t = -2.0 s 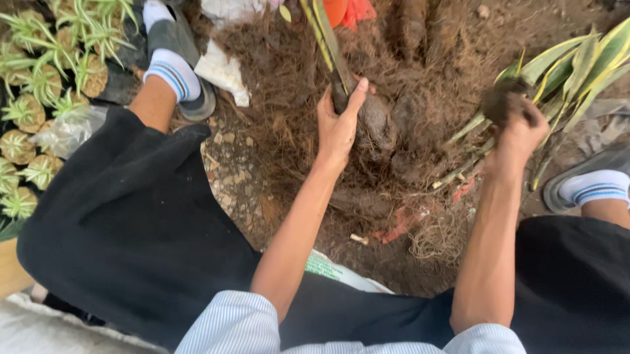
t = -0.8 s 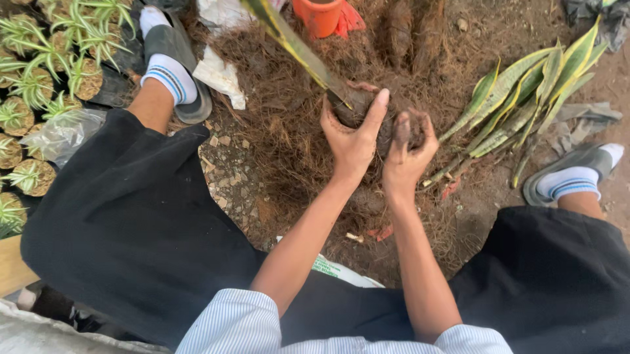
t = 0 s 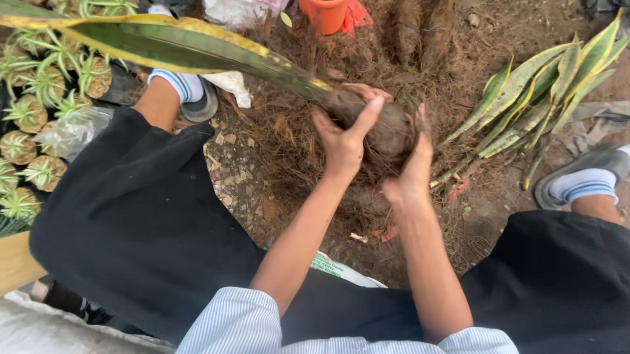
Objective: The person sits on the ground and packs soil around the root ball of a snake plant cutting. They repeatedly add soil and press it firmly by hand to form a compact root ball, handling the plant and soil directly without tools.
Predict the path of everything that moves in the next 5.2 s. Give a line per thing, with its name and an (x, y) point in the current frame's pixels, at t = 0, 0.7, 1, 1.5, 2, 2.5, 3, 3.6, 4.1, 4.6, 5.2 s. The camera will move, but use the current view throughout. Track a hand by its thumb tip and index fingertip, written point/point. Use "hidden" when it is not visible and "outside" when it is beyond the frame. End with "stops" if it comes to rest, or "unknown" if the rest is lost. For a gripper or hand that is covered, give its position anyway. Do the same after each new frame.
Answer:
snake plant cutting with soil root ball: (376, 125) (383, 126) (386, 133) (379, 134) (372, 133) (379, 126) (384, 136) (393, 140) (386, 126) (378, 133) (372, 143)
left hand: (379, 103)/(366, 93) (389, 98)/(383, 96) (344, 69)/(344, 98) (354, 82)/(351, 99) (366, 88)/(350, 102) (375, 94)/(355, 89) (363, 88)/(355, 101) (378, 90)/(374, 95) (375, 95)/(372, 96) (368, 87)/(366, 99) (341, 75)/(350, 111)
right hand: (425, 114)/(397, 111) (423, 117)/(405, 105) (444, 113)/(419, 106) (409, 118)/(402, 108) (401, 119)/(405, 114) (410, 125)/(405, 115) (431, 121)/(402, 107) (450, 115)/(420, 115) (418, 122)/(412, 110) (392, 120)/(398, 108) (404, 120)/(394, 122)

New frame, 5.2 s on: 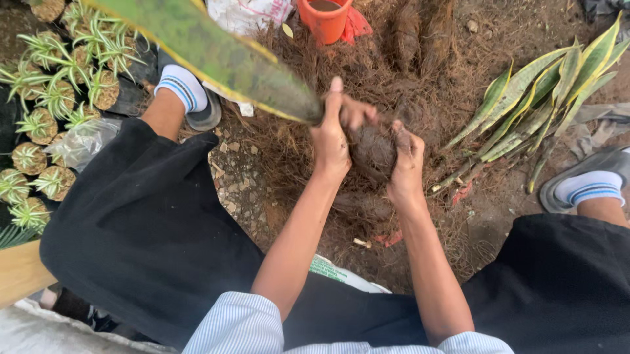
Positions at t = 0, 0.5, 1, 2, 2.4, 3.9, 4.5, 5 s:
snake plant cutting with soil root ball: (370, 148) (375, 140) (380, 127) (394, 128) (378, 132) (377, 133) (381, 131) (392, 124)
left hand: (336, 82)/(346, 116) (367, 90)/(360, 105) (392, 108)/(383, 104) (405, 114)/(392, 101) (384, 107)/(379, 104) (387, 103)/(374, 101) (390, 103)/(375, 102) (410, 94)/(398, 89)
right hand: (402, 125)/(393, 126) (401, 134)/(402, 123) (402, 140)/(409, 134) (418, 141)/(425, 129) (410, 124)/(413, 120) (411, 124)/(395, 125) (419, 110)/(388, 114) (425, 130)/(430, 120)

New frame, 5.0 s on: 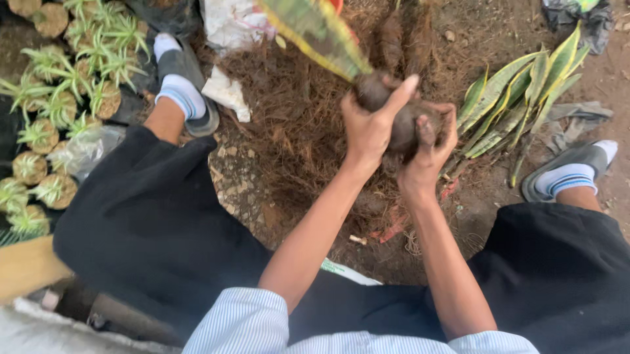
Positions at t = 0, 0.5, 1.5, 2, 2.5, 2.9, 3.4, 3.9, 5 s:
snake plant cutting with soil root ball: (396, 116) (375, 153) (367, 147) (377, 133) (374, 145) (376, 139) (372, 153) (376, 148) (384, 138)
left hand: (412, 87)/(402, 84) (387, 125)/(379, 123) (377, 114)/(361, 117) (399, 125)/(372, 106) (391, 128)/(385, 130) (383, 113)/(375, 113) (382, 126)/(378, 126) (382, 121)/(375, 115) (397, 129)/(387, 111)
right hand: (425, 120)/(429, 114) (410, 135)/(388, 131) (401, 135)/(379, 138) (402, 146)/(399, 142) (405, 141)/(383, 120) (396, 148)/(390, 139) (403, 134)/(381, 132) (410, 134)/(391, 133) (407, 148)/(401, 132)

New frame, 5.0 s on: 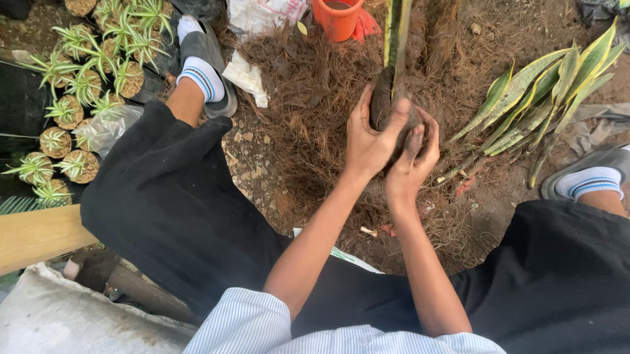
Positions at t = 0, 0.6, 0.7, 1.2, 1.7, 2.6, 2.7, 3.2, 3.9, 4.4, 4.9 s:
snake plant cutting with soil root ball: (396, 118) (390, 116) (391, 113) (386, 128) (372, 141) (389, 140) (382, 146) (380, 141) (381, 132) (382, 131) (390, 131)
left hand: (409, 107)/(399, 90) (409, 103)/(393, 103) (412, 108)/(400, 95) (401, 111)/(396, 103) (343, 77)/(346, 108) (371, 90)/(364, 102) (365, 82)/(362, 114) (356, 82)/(348, 108) (353, 90)/(351, 97) (373, 95)/(368, 94) (392, 104)/(393, 93)
right hand: (420, 127)/(412, 112) (415, 131)/(414, 118) (414, 133)/(414, 123) (424, 125)/(405, 108) (401, 132)/(390, 120) (425, 116)/(402, 119) (415, 113)/(399, 122) (400, 118)/(382, 118) (401, 129)/(395, 109) (408, 123)/(400, 115) (423, 131)/(406, 122)

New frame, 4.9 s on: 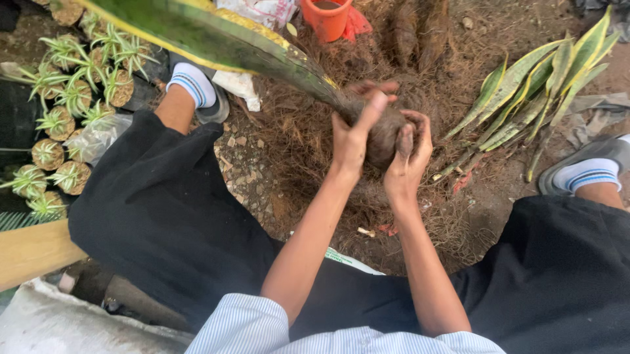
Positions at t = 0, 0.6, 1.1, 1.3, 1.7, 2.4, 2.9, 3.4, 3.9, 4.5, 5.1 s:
snake plant cutting with soil root ball: (382, 132) (380, 134) (383, 126) (379, 130) (385, 122) (387, 134) (390, 121) (389, 117) (378, 140) (383, 142) (386, 137)
left hand: (383, 105)/(384, 93) (380, 107)/(373, 103) (397, 111)/(384, 101) (403, 117)/(389, 106) (408, 113)/(398, 105) (407, 116)/(400, 113) (414, 113)/(400, 96) (415, 112)/(394, 93) (355, 95)/(357, 99) (351, 89)/(345, 115) (357, 91)/(358, 115)
right hand: (415, 131)/(399, 122) (419, 122)/(411, 115) (426, 126)/(407, 118) (415, 119)/(387, 119) (420, 127)/(399, 121) (430, 124)/(400, 106) (432, 131)/(408, 116) (429, 133)/(414, 125) (426, 123)/(416, 116) (427, 122)/(406, 114) (430, 115)/(409, 112)

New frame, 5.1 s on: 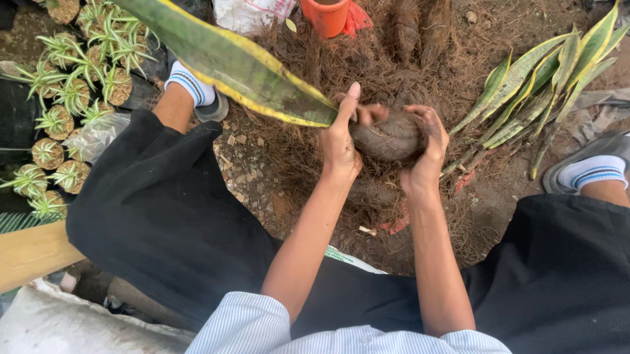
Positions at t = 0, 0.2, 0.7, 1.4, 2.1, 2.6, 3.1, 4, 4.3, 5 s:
snake plant cutting with soil root ball: (386, 135) (382, 136) (383, 129) (369, 129) (373, 130) (383, 136) (384, 138) (392, 136) stops
left hand: (355, 88)/(356, 113) (344, 88)/(349, 125) (351, 91)/(346, 97) (334, 90)/(323, 106) (334, 83)/(343, 94) (355, 102)/(345, 106) (351, 101)/(354, 113) (373, 113)/(367, 115) (358, 105)/(356, 129) (358, 108)/(355, 136)
right hand: (430, 112)/(409, 108) (427, 108)/(393, 111) (369, 144)/(395, 105) (389, 140)/(385, 98) (395, 162)/(390, 102) (430, 121)/(403, 111) (396, 140)/(414, 108) (426, 123)/(415, 113) (435, 113)/(403, 118) (430, 114)/(422, 124)

